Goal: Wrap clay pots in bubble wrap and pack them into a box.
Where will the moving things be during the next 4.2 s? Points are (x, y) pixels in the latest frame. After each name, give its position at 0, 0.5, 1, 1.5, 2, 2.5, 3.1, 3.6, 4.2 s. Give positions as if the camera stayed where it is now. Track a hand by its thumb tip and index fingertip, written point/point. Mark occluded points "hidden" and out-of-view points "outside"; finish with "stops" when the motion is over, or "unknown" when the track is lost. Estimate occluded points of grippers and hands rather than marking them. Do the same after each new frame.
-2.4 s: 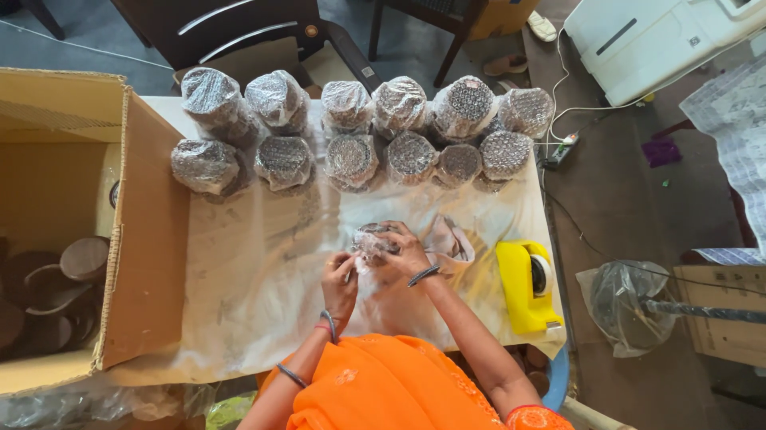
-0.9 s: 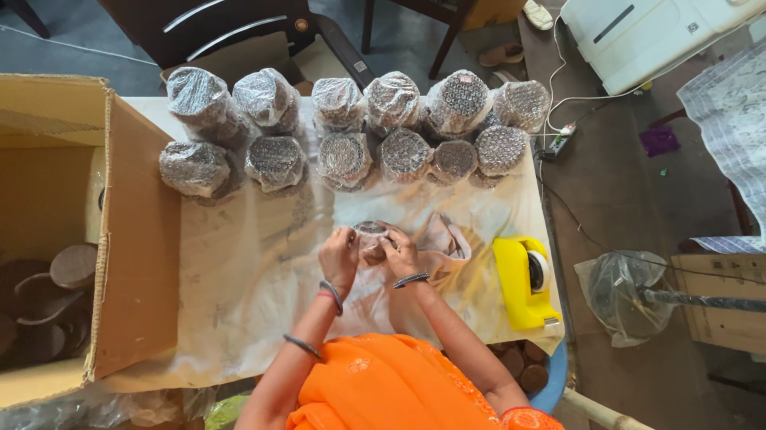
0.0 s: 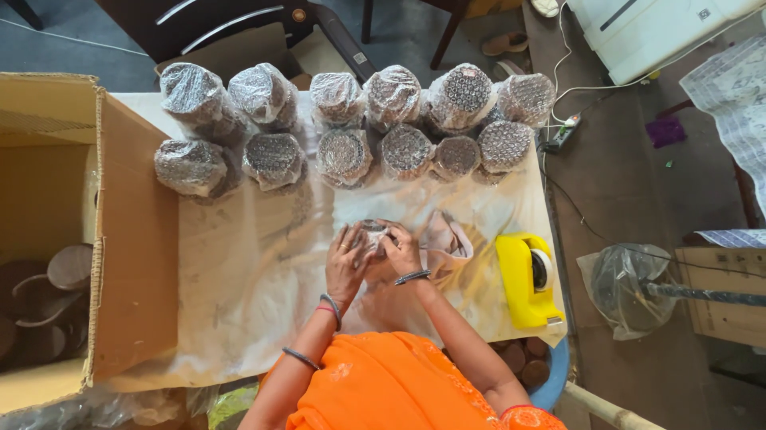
left hand: (368, 251)/(364, 236) (375, 248)/(368, 223) stops
right hand: (383, 236)/(380, 234) (379, 237)/(378, 233) (374, 238)/(389, 214) (374, 232)/(378, 223) (398, 236)/(401, 229) (377, 231)/(386, 215) (376, 234)/(371, 222) (387, 244)/(387, 225) (389, 264)/(389, 249)

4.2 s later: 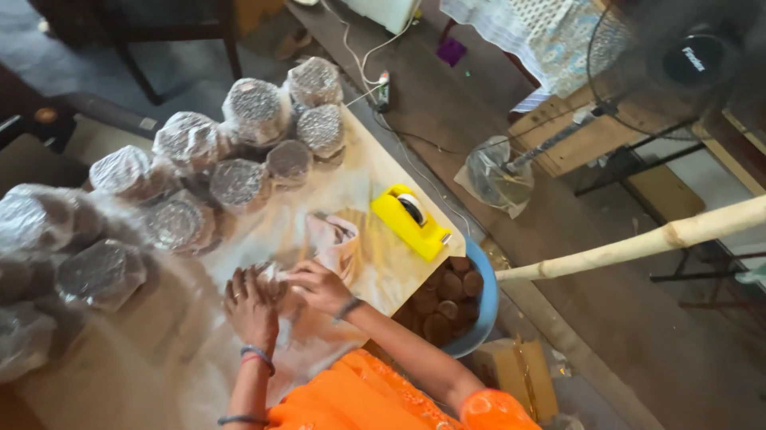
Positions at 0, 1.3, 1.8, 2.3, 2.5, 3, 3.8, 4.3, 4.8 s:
small bubble-wrapped clay pot: (266, 284) (272, 281) (271, 280) (270, 280) (274, 279) (277, 286) (287, 281) stops
right hand: (296, 288)/(286, 277) (441, 222)/(443, 225) (456, 242)/(458, 246) (456, 245)/(456, 248) (461, 257)/(470, 260) (277, 266)/(281, 272) (284, 270)/(288, 265) (312, 266)/(303, 267) (293, 287)/(293, 278)

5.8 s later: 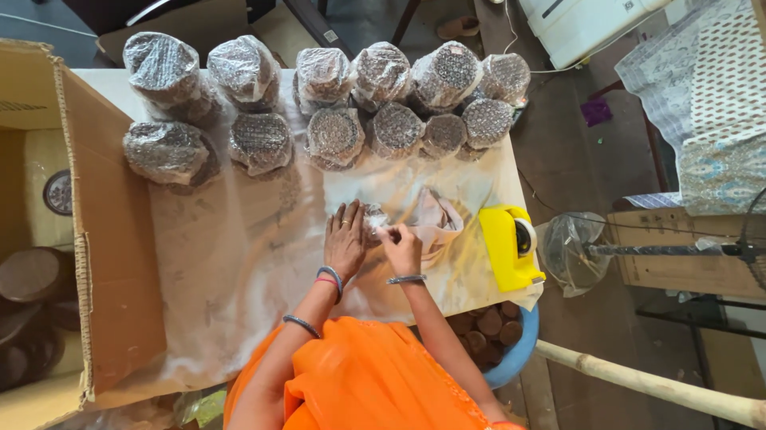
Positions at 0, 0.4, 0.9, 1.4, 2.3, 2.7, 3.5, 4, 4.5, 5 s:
left hand: (367, 229)/(361, 205) (366, 225)/(359, 205) (358, 223)/(357, 201) (357, 227)/(366, 211) (360, 237)/(373, 219) (347, 238)/(364, 218) (349, 234)/(362, 216) (354, 234)/(365, 218) stops
right hand: (379, 228)/(389, 234) (377, 232)/(397, 227) (373, 227)/(391, 213) (385, 229)/(400, 216) (389, 233)/(387, 222) (488, 276)/(486, 273) (508, 262)/(509, 263) (521, 268)/(518, 274) (514, 285)/(509, 287) (473, 277)/(469, 278)

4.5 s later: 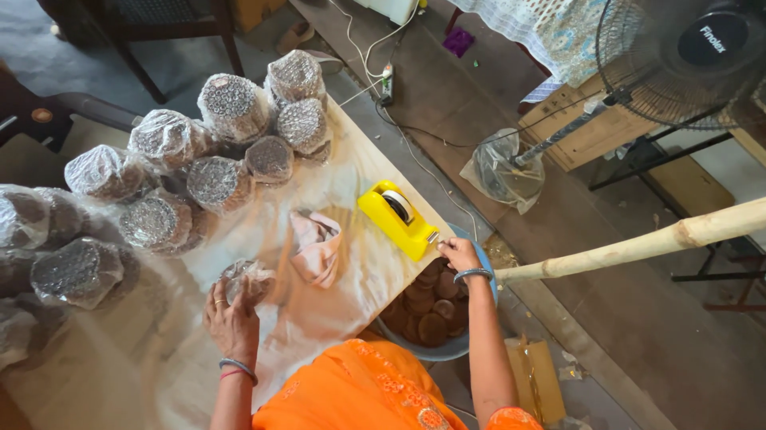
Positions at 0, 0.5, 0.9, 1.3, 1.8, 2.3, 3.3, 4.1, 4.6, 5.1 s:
small bubble-wrapped clay pot: (245, 284) (253, 281) (264, 281) stops
left hand: (246, 299)/(246, 278) (254, 300)/(254, 276) (258, 304)/(258, 281) (262, 303)/(262, 282) (262, 301)/(259, 289) (262, 298)/(248, 276) (267, 290)/(251, 274) (262, 292)/(248, 270) (258, 294)/(247, 272) (257, 296)/(249, 277)
right hand: (439, 244)/(437, 248) (385, 266)/(386, 268) (258, 256)/(269, 259) (266, 263)/(277, 258) (270, 253)/(282, 259) (270, 262)/(281, 259) (271, 272)/(286, 266) (280, 274)/(285, 268) (274, 270)/(284, 270) (291, 266)/(292, 264)

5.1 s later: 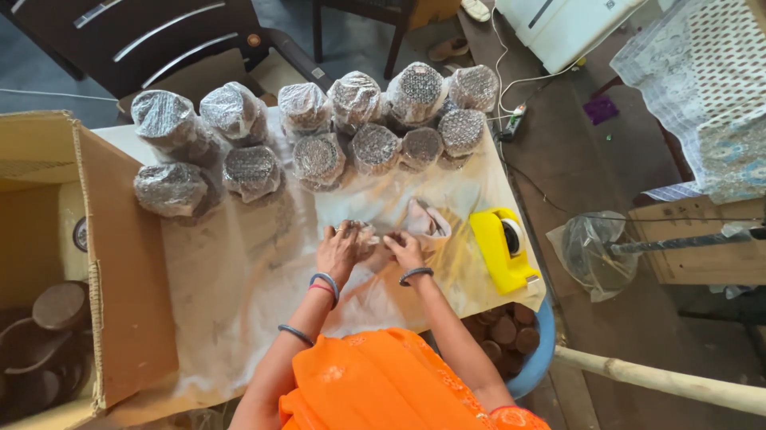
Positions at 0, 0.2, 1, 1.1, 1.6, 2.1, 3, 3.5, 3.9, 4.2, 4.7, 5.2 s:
small bubble-wrapped clay pot: (360, 240) (361, 241) (362, 239) (360, 239) (327, 237) (325, 256) (298, 256) (223, 201) (203, 172) (230, 190) (149, 161) (152, 165)
left hand: (355, 247)/(357, 228) (355, 247)/(357, 226) (357, 248)/(359, 223) (365, 251)/(357, 226) (332, 237)/(328, 230) (299, 250)/(323, 240) (286, 262)/(281, 252) (189, 222)/(187, 214) (158, 174)/(139, 186) (159, 177)/(154, 191) (160, 184)/(157, 192) (164, 192)/(156, 191)
right hand: (386, 237)/(386, 236) (385, 241)/(385, 240) (382, 239)/(379, 235) (380, 237)/(375, 233) (377, 235)/(370, 226) (340, 257)/(337, 251) (315, 256)/(320, 250) (248, 195)/(248, 193) (233, 166)/(235, 165) (259, 186)/(259, 182) (183, 150)/(186, 155) (172, 153)/(188, 148)

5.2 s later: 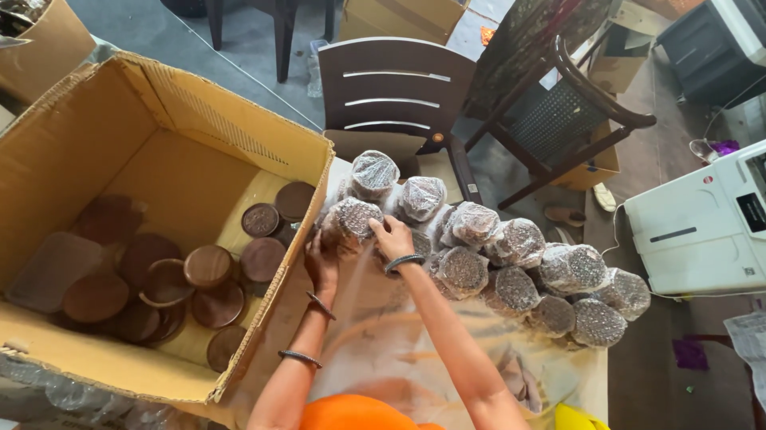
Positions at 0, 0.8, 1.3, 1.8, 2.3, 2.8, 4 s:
pale pink cloth: (519, 381) (519, 381) (519, 381) (519, 381) (519, 381) (519, 381) outside
left hand: (329, 235)/(321, 229) (369, 243)/(326, 222) (368, 241)/(328, 225) (363, 260)/(322, 237) (345, 335)/(327, 311) (353, 421)/(345, 412) outside
right hand: (370, 221)/(377, 219) (362, 238)/(362, 194) (369, 231)/(372, 196) (367, 234)/(383, 195) (413, 307)/(422, 292) (428, 427)/(432, 416) outside/(381, 416)

